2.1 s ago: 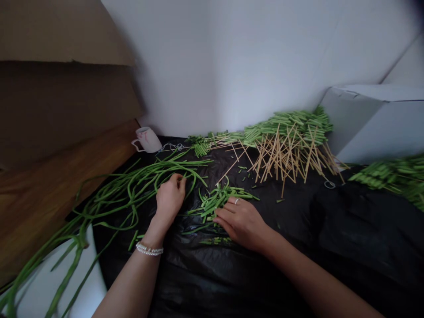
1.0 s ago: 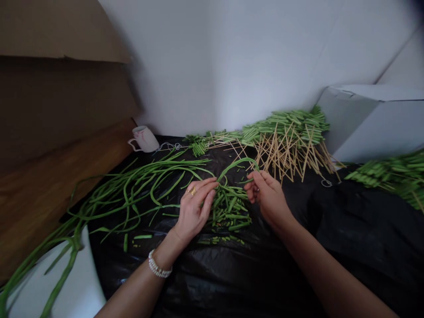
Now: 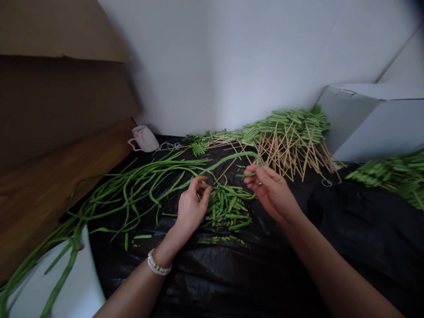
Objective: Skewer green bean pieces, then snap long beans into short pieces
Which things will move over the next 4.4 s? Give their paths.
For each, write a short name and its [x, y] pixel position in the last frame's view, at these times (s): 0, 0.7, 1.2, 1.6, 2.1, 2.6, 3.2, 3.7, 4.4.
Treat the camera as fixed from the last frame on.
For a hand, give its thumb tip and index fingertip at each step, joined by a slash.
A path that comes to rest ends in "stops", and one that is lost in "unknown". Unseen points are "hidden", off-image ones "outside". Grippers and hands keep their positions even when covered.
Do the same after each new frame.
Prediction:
long green bean with a thin curled tip: [244, 154] [233, 173] [246, 164] [244, 164] [253, 168] [269, 186] [281, 202] [284, 209] [280, 259]
left hand: [211, 189]/[208, 179] [227, 201]/[232, 202] [223, 198]/[225, 198] [213, 194]/[214, 200] [205, 188]/[202, 195] [202, 188]/[197, 195] [211, 189]/[214, 193] [191, 185]/[198, 185] [225, 203]/[229, 206]
right hand: [258, 168]/[253, 169] [229, 193]/[230, 192] [239, 181]/[241, 182] [234, 187]/[235, 186] [223, 197]/[225, 195] [226, 195]/[227, 194] [239, 188]/[234, 193] [236, 191]/[232, 197] [222, 203]/[226, 206]

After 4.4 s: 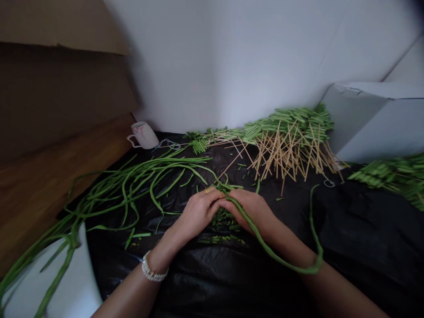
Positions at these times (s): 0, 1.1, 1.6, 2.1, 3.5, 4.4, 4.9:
long green bean with a thin curled tip: [282, 261] [289, 246] [274, 178] [277, 178] [286, 196] [280, 215] [291, 227]
left hand: [226, 202]/[230, 205] [240, 218]/[241, 206] [227, 197]/[223, 203] [234, 209]/[230, 216] [232, 207]/[230, 213] [234, 206]/[234, 203] [237, 213]/[239, 214]
right hand: [223, 202]/[226, 205] [218, 211]/[218, 221] [224, 202]/[226, 196] [229, 191]/[232, 194] [225, 197]/[236, 212] [219, 214]/[224, 225] [227, 199]/[240, 213]

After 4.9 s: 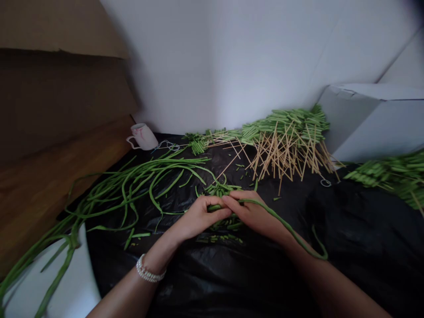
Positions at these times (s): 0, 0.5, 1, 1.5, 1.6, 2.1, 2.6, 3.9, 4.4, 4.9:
long green bean with a thin curled tip: [286, 225] [288, 202] [291, 192] [280, 220] [278, 231] [282, 200] [280, 202] [240, 180] [248, 183] [237, 188]
left hand: [234, 212]/[237, 213] [233, 209]/[229, 225] [225, 197]/[226, 213] [233, 214]/[234, 211] [235, 220]/[233, 215] [229, 204]/[227, 215] [232, 209]/[231, 219] [232, 211]/[233, 213] [227, 206]/[227, 213] [211, 189]/[217, 192]
right hand: [224, 198]/[237, 212] [225, 192]/[234, 216] [227, 188]/[235, 208] [205, 229]/[221, 239] [205, 232]/[223, 243] [224, 197]/[231, 213] [224, 200]/[229, 217] [221, 198]/[235, 218] [224, 194]/[236, 217] [212, 217]/[231, 233]

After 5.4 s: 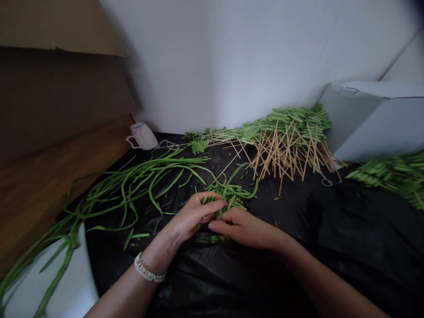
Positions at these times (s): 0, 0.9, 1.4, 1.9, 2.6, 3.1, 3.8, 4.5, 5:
long green bean with a thin curled tip: [228, 182] [275, 168] [263, 171] [252, 154] [240, 178] [239, 184] [235, 187] [238, 187] [245, 184]
left hand: [226, 201]/[222, 205] [211, 185]/[209, 190] [215, 188]/[213, 194] [216, 187]/[218, 197] [226, 203]/[224, 213] [214, 189]/[212, 195] [220, 197]/[219, 206] [229, 211]/[222, 215] [196, 183]/[189, 193]
right hand: [211, 225]/[232, 237] [258, 165]/[252, 165] [246, 179]/[245, 182] [258, 166]/[257, 173] [237, 180]/[240, 180] [227, 194]/[233, 193] [225, 204]/[227, 203] [232, 188]/[235, 191] [233, 187]/[237, 193]

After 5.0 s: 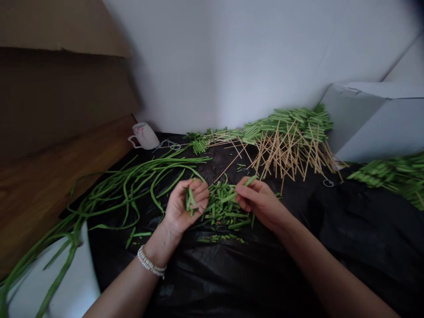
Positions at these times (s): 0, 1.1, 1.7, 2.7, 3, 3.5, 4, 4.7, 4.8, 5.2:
long green bean with a thin curled tip: [246, 184] [243, 184] [248, 184] [243, 187] [250, 181] [239, 190] [240, 186] stops
left hand: [198, 182]/[191, 192] [229, 207]/[230, 210] [208, 188]/[203, 193] [229, 205]/[223, 212] [229, 207]/[223, 209] [199, 182]/[194, 188] [229, 207]/[222, 211] [231, 215]/[222, 212] [232, 215]/[223, 212] [222, 195]/[219, 199]
right hand: [235, 187]/[239, 193] [229, 193]/[230, 197] [230, 193]/[232, 195] [232, 190]/[235, 194] [231, 189]/[233, 192] [228, 193]/[232, 198] [234, 187]/[235, 191] [229, 190]/[230, 195] [231, 188]/[232, 193] [233, 187]/[235, 192]

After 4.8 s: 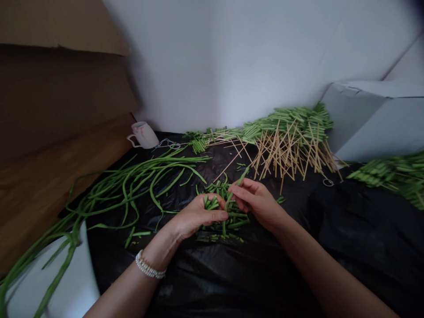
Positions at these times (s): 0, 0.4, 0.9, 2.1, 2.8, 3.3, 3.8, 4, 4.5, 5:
long green bean with a thin curled tip: [238, 184] [238, 186] [244, 185] [225, 190] [226, 202] hidden hidden hidden hidden hidden
left hand: [232, 215]/[223, 212] [222, 195]/[219, 198] [198, 186]/[195, 188] [216, 188]/[214, 192] [227, 201]/[225, 202] [208, 182]/[214, 172] [206, 181]/[205, 176] [207, 182]/[206, 179] [204, 183]/[203, 186] [193, 183]/[192, 175]
right hand: [231, 188]/[232, 193] [233, 187]/[235, 192] [238, 183]/[243, 192] [228, 195]/[232, 196] [224, 201]/[226, 201] [229, 187]/[229, 190] stops

